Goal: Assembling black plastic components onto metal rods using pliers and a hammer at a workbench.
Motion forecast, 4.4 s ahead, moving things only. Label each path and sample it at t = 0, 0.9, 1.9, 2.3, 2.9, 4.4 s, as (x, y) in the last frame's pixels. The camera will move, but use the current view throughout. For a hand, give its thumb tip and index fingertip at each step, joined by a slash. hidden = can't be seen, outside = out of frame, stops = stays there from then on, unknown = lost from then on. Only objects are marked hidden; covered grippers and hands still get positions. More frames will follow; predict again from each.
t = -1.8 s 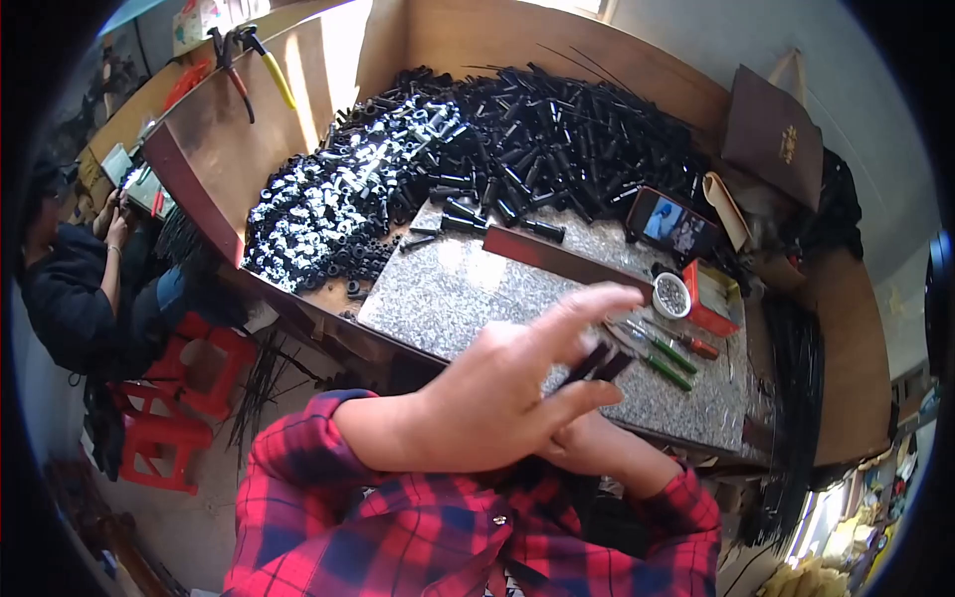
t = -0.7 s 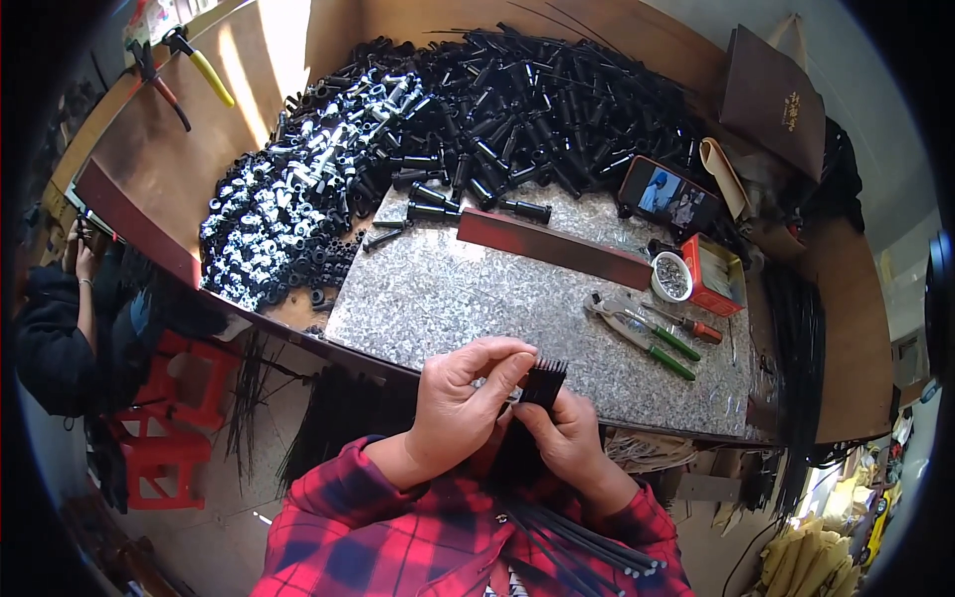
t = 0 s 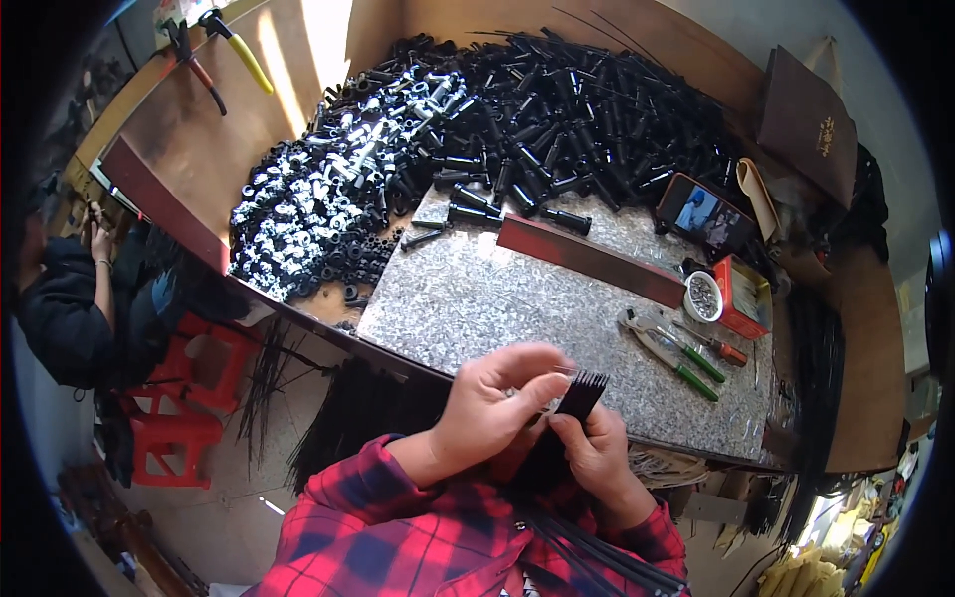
small black plastic notch piece: hidden (485, 273) (543, 347) (550, 351) (555, 353) (541, 357)
left hand: (552, 374)/(556, 356) (476, 244)/(479, 230) (536, 338)/(553, 315) (541, 346)/(561, 318) (534, 384)/(552, 349) (537, 386)/(548, 356)
right hand: (551, 416)/(545, 416) (554, 410)/(540, 425) (540, 410)/(531, 424) (540, 412)/(532, 424) (541, 409)/(531, 418) (526, 422)/(536, 403)

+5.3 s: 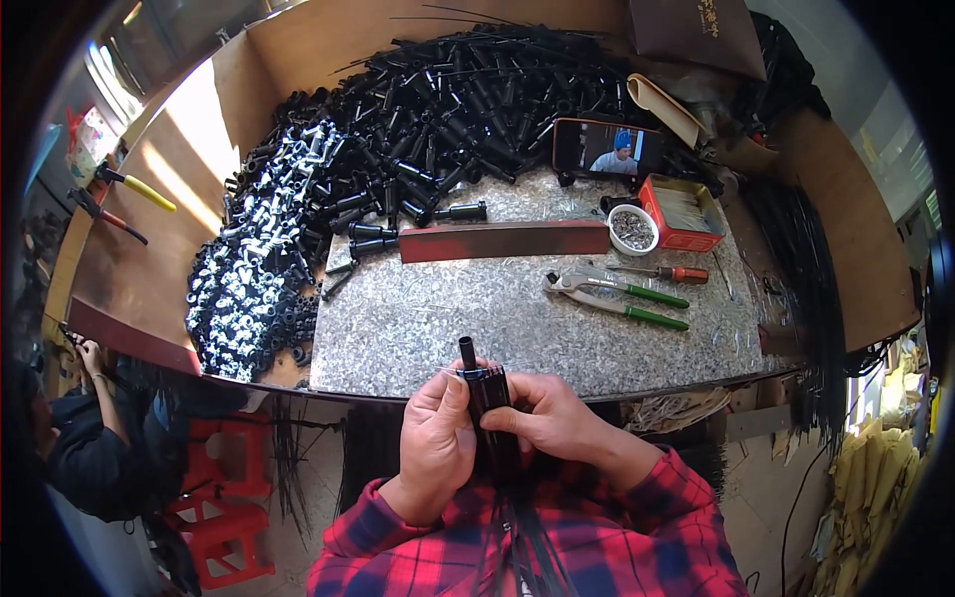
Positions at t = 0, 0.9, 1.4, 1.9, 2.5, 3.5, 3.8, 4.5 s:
bundle of black metal umbrella ribs: (500, 445) (503, 438) (503, 424) (501, 422) (506, 429) stops
small black plastic notch piece: (469, 358) (488, 354) (500, 349) (507, 350) stops
black plastic runner tube: (463, 212) (463, 212) (463, 212) (471, 207) (499, 299) (493, 325) stops
left hand: (453, 379)/(481, 360) (467, 372)/(504, 356) (476, 368)/(517, 347) (488, 370)/(532, 349) (487, 373)/(534, 350) (485, 375)/(531, 379) (488, 372)/(536, 371) (493, 369)/(542, 371)
right hand: (481, 418)/(507, 422) (496, 407)/(501, 402) (574, 343)/(580, 337) (484, 213)/(473, 190) (521, 303)/(494, 242) (511, 345)/(487, 287) (515, 343)/(486, 286) (516, 338)/(484, 283)

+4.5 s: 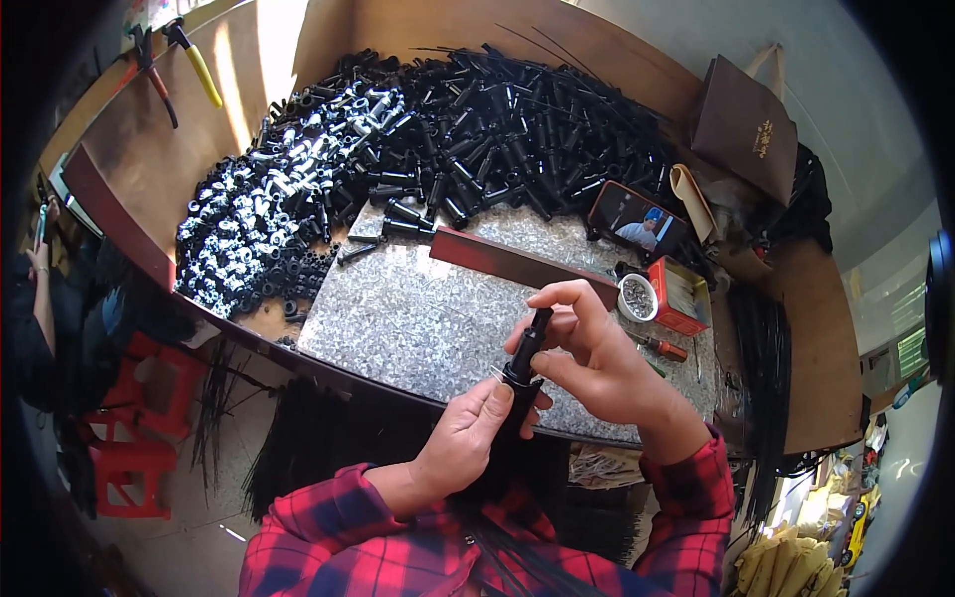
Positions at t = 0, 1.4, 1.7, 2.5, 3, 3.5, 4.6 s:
bundle of black metal umbrella ribs: (504, 440) (483, 448) (484, 450) (481, 435) (458, 432) (450, 433) (353, 413)
black plastic runner tube: (530, 342) (498, 340) (493, 339) (479, 337) (447, 328) (439, 326) (354, 341)
left hand: (508, 384)/(543, 398) (478, 378)/(516, 374) (474, 384)/(506, 363) (470, 374)/(509, 365) (446, 374)/(484, 346) (449, 370)/(489, 334) (378, 390)/(369, 363)
right hand: (539, 362)/(531, 304) (492, 402)/(503, 394) (487, 405)/(488, 412) (491, 395)/(478, 399) (470, 400)/(460, 402) (458, 399)/(454, 408) (381, 411)/(399, 408)

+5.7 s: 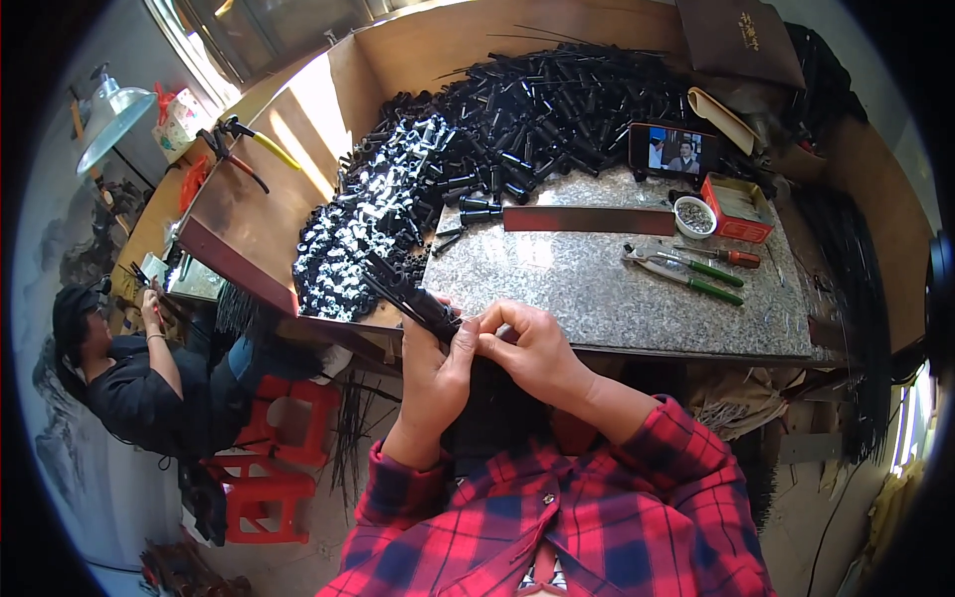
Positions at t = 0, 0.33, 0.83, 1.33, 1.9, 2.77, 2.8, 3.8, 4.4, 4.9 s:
bundle of black metal umbrella ribs: (455, 351) (455, 350) (466, 364) (503, 349) (504, 367) (488, 355) (488, 355) (492, 368) (512, 358) (508, 347)
black plastic runner tube: (428, 309) (425, 310) (434, 330) (465, 309) (460, 331) (476, 343) (476, 343) (489, 356) (510, 341) (507, 331)
green-handled pliers: (682, 273) (682, 273) (682, 273) (681, 270) (649, 264) (611, 313) (608, 316) (581, 413) (595, 405) (595, 373)
left hand: (468, 322)/(447, 303) (469, 321)/(453, 311) (480, 340)/(470, 328) (512, 311)/(515, 317) (510, 338)/(508, 330) (542, 399)/(503, 315) (545, 396)/(504, 314) (547, 421)/(533, 371) (555, 416)/(545, 365) (543, 403)/(544, 319)
right hand: (476, 337)/(486, 339) (472, 337)/(484, 339) (491, 358)/(504, 347) (702, 303)/(722, 282) (668, 292)/(678, 288) (642, 304)/(654, 283) (640, 305)/(653, 285) (613, 427)/(609, 451) (630, 452)/(626, 455) (636, 419)/(615, 414)

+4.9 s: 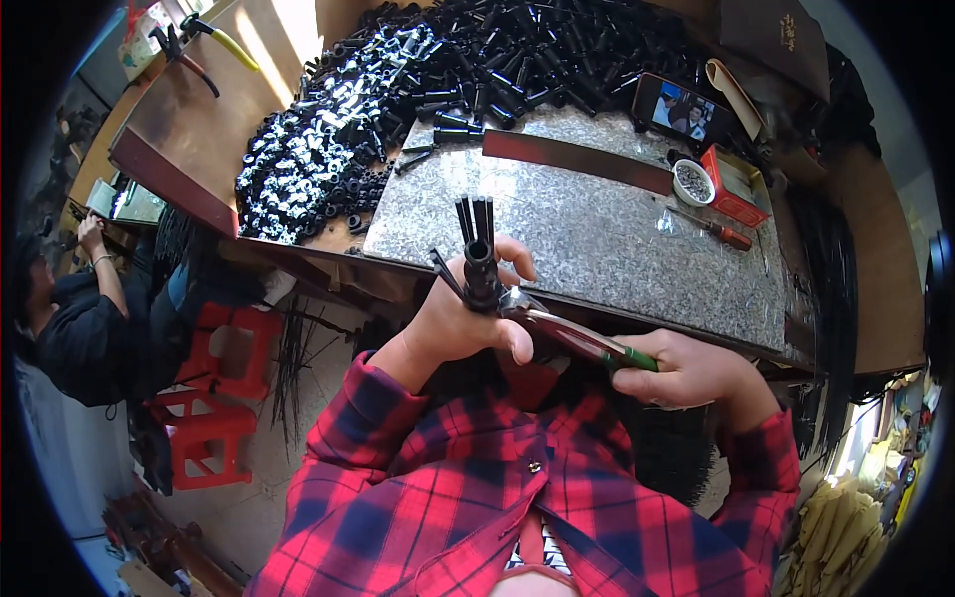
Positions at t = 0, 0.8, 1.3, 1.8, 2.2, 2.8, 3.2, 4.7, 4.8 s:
bundle of black metal umbrella ribs: (480, 293) (474, 289) (471, 293) (492, 309) (486, 297) (448, 268) (452, 272) (504, 362) (509, 358)
black plastic runner tube: (480, 273) (467, 267) (464, 270) (493, 290) (482, 276) (437, 251) (443, 258) (510, 372) (517, 366)
green-handled pliers: (575, 334) (566, 331) (566, 337) (597, 343) (584, 337) (714, 254) (651, 274) (598, 412) (603, 407)
left hand: (519, 367)/(524, 263) (516, 359)/(510, 268) (510, 357)/(505, 267) (547, 380)/(513, 288) (544, 335)/(501, 280) (463, 308)/(482, 277) (474, 316)/(472, 288) (535, 425)/(558, 345) (546, 416)/(562, 351)
right hand: (614, 391)/(587, 380) (595, 372)/(601, 350) (596, 381)/(606, 357) (645, 359)/(663, 315) (631, 363)/(649, 321) (690, 320)/(715, 317) (675, 325)/(715, 318) (648, 488)/(633, 462) (640, 487)/(625, 446)

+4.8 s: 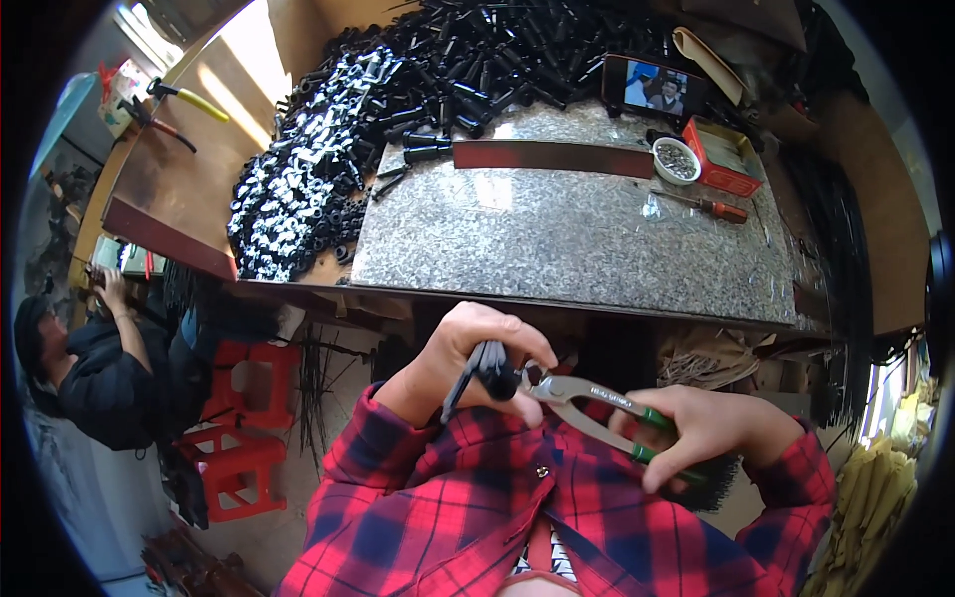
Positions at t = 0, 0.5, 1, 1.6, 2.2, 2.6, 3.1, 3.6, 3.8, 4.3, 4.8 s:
bundle of black metal umbrella ribs: (492, 373) (512, 326) (507, 318) (501, 306) (467, 301) (451, 310) (450, 317) (468, 317) (493, 315) (486, 326) (486, 327)
black plastic runner tube: (501, 381) (511, 334) (517, 312) (508, 297) (468, 285) (449, 299) (446, 306) (465, 306) (497, 307) (493, 319) (490, 321)
green-handled pliers: (600, 410) (606, 382) (594, 364) (587, 337) (598, 301) (672, 136) (636, 142) (626, 141) (612, 250) (602, 314) (600, 328)
left hand: (536, 428)/(546, 360) (547, 390)/(552, 341) (546, 378)/(546, 327) (549, 363)/(538, 313) (534, 334)/(515, 271) (516, 336)/(489, 270) (516, 341)/(488, 274) (533, 347)/(499, 268) (556, 354)/(520, 263) (549, 368)/(518, 278) (543, 373)/(516, 275)
right hand: (642, 491)/(627, 448) (645, 454)/(642, 435) (636, 390)/(616, 380) (615, 374)/(599, 331) (612, 331)/(622, 295) (697, 167)/(708, 171) (672, 165)/(678, 161) (615, 188)/(618, 195) (542, 306)/(546, 301) (514, 336)/(519, 323) (508, 329)/(512, 327)

